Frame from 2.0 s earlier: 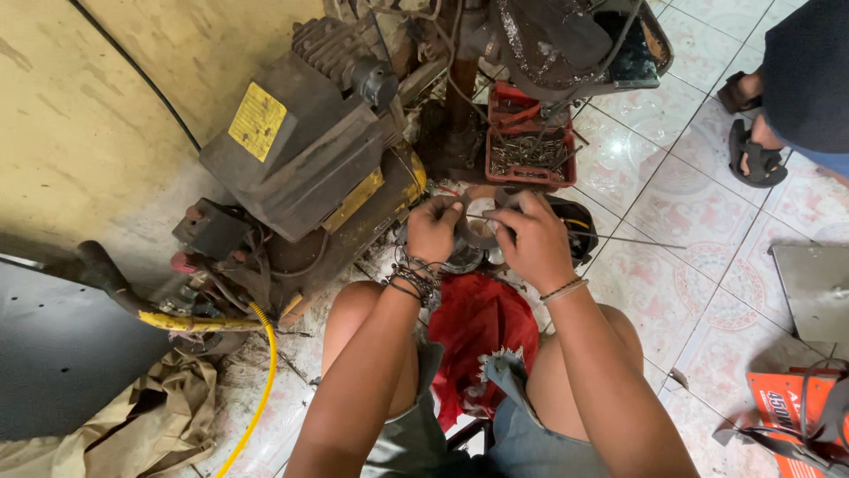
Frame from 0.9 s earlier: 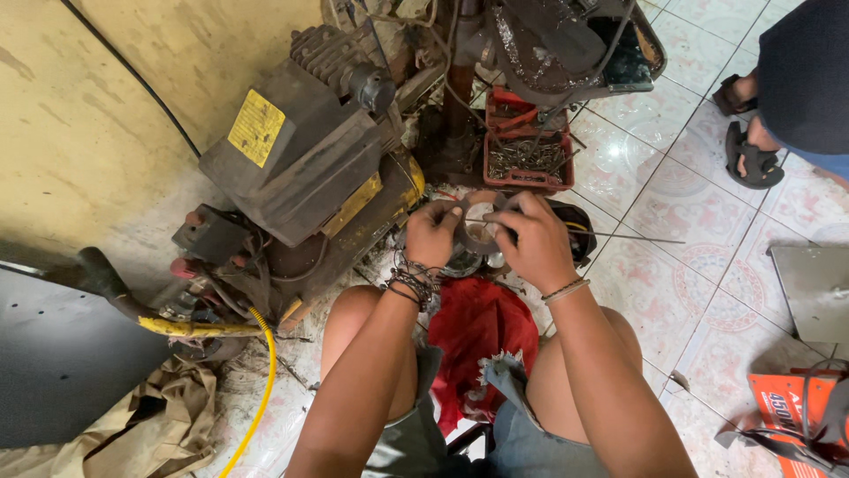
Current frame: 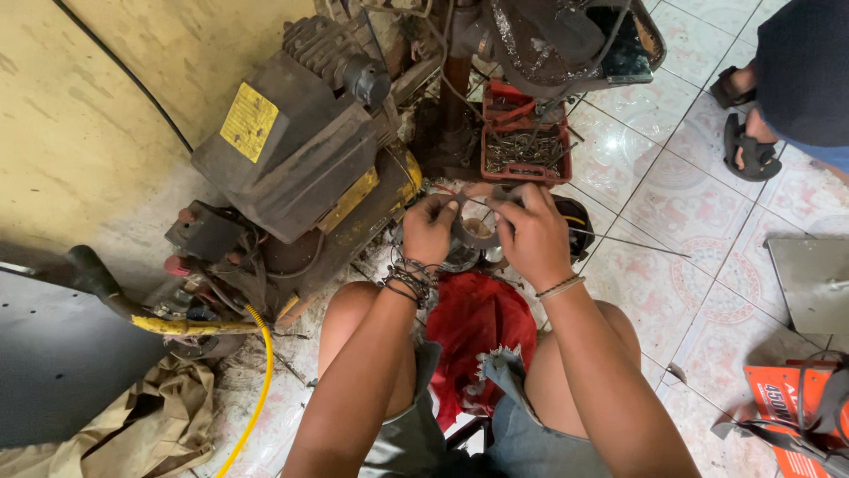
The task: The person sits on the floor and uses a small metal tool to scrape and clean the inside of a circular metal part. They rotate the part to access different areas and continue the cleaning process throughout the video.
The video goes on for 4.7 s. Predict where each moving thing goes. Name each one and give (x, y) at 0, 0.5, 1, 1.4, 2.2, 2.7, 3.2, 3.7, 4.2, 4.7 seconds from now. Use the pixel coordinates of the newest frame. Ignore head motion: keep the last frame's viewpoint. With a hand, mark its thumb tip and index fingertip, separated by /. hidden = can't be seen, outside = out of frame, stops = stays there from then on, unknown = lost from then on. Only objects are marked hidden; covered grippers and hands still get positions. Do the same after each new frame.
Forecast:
thin hacksaw blade: (578, 228) (579, 231) (578, 228) (573, 223) (582, 234) (572, 246) stops
right hand: (503, 211)/(494, 207) (501, 219)/(490, 211) (503, 215)/(490, 208) (492, 222)/(480, 218) (513, 206)/(506, 194) (512, 199)/(510, 191) (500, 201)/(499, 196) stops

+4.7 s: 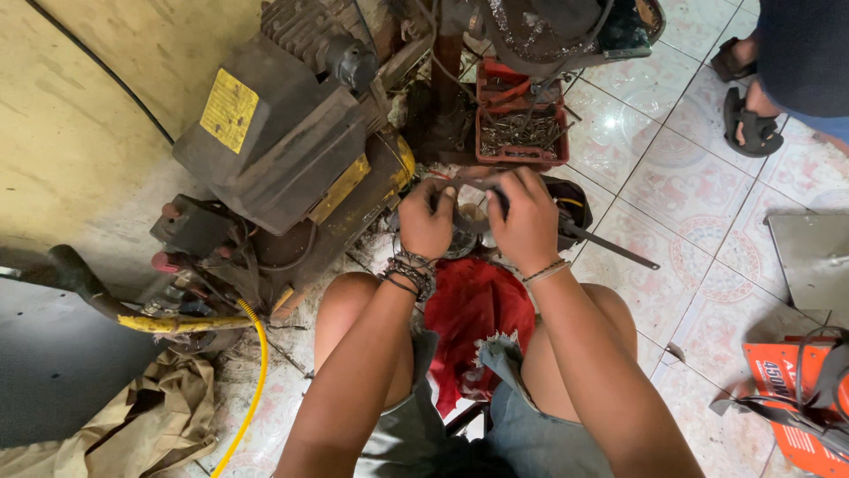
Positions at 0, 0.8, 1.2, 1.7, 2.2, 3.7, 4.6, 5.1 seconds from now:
thin hacksaw blade: (564, 226) (576, 229) (579, 229) (559, 244) (566, 221) (558, 215) (556, 210) (552, 210)
left hand: (446, 187)/(453, 191) (442, 188)/(448, 190) (435, 185)/(444, 184) (444, 187)/(454, 187) (459, 199)/(459, 202) (445, 191)/(451, 197) stops
right hand: (493, 192)/(493, 186) (512, 185)/(511, 176) (519, 185)/(519, 175) (512, 175)/(509, 166) (509, 178)/(505, 173) (491, 189)/(489, 189) (483, 195)/(481, 191) (486, 190)/(481, 185)

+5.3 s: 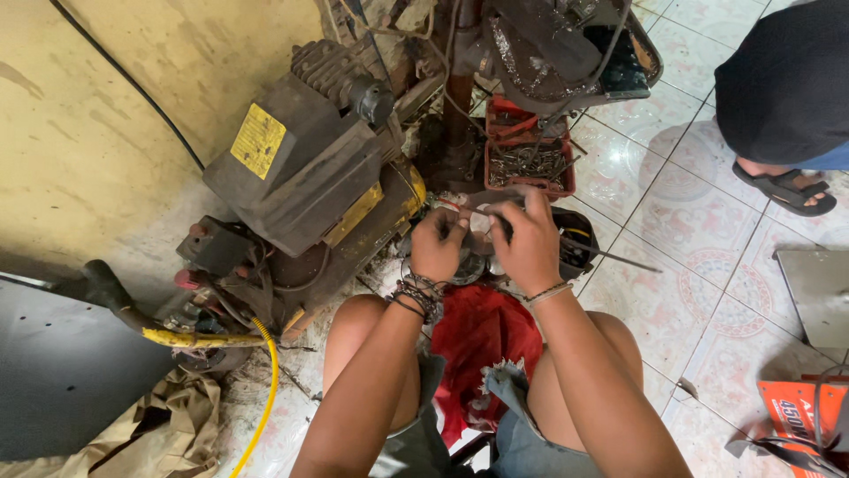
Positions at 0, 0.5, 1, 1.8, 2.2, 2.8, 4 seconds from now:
rusty flat metal ring: (490, 220) (489, 219) (477, 204) (475, 227) (468, 215) (474, 211) (468, 204)
thin hacksaw blade: (561, 239) (572, 240) (574, 242) (552, 246) (551, 263) (543, 253) (518, 217)
left hand: (458, 220)/(460, 227) (457, 219)/(462, 227) (446, 210)/(450, 212) (461, 216)/(459, 202) (448, 214)/(454, 209) (489, 233)/(465, 223) (479, 220)/(454, 213)
right hand: (496, 216)/(492, 213) (504, 214)/(503, 209) (504, 217)/(505, 214) (498, 227)/(494, 220) (505, 218)/(499, 214) (502, 214)/(501, 212) (508, 205)/(506, 197)

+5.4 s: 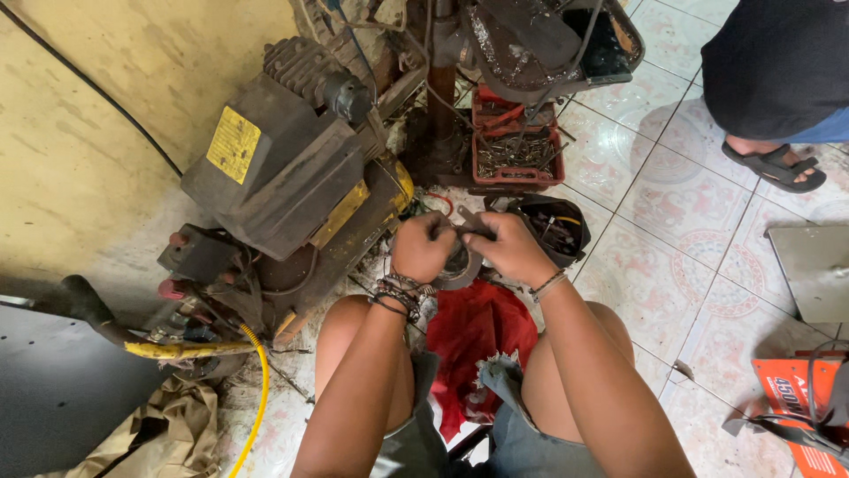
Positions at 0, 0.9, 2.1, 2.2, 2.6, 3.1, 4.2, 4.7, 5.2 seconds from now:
rusty flat metal ring: (454, 258) (445, 200) (428, 187) (430, 188) (426, 185) (421, 183) (425, 184) (417, 180) (430, 185)
thin hacksaw blade: (486, 230) (488, 267) (469, 211) (464, 216) (454, 218) stops
left hand: (449, 232)/(453, 233) (460, 221)/(455, 218) (446, 211)/(445, 206) (447, 209)/(446, 204) (446, 209)/(447, 206) (443, 208)/(441, 203) (440, 208)/(443, 206) (435, 201)/(438, 209) (446, 209)/(447, 207)
right hand: (465, 237)/(463, 239) (471, 216)/(470, 218) (477, 214)/(470, 238) (472, 216)/(464, 241) (459, 218)/(453, 237) (460, 220)/(457, 238) (458, 219)/(458, 238) stops

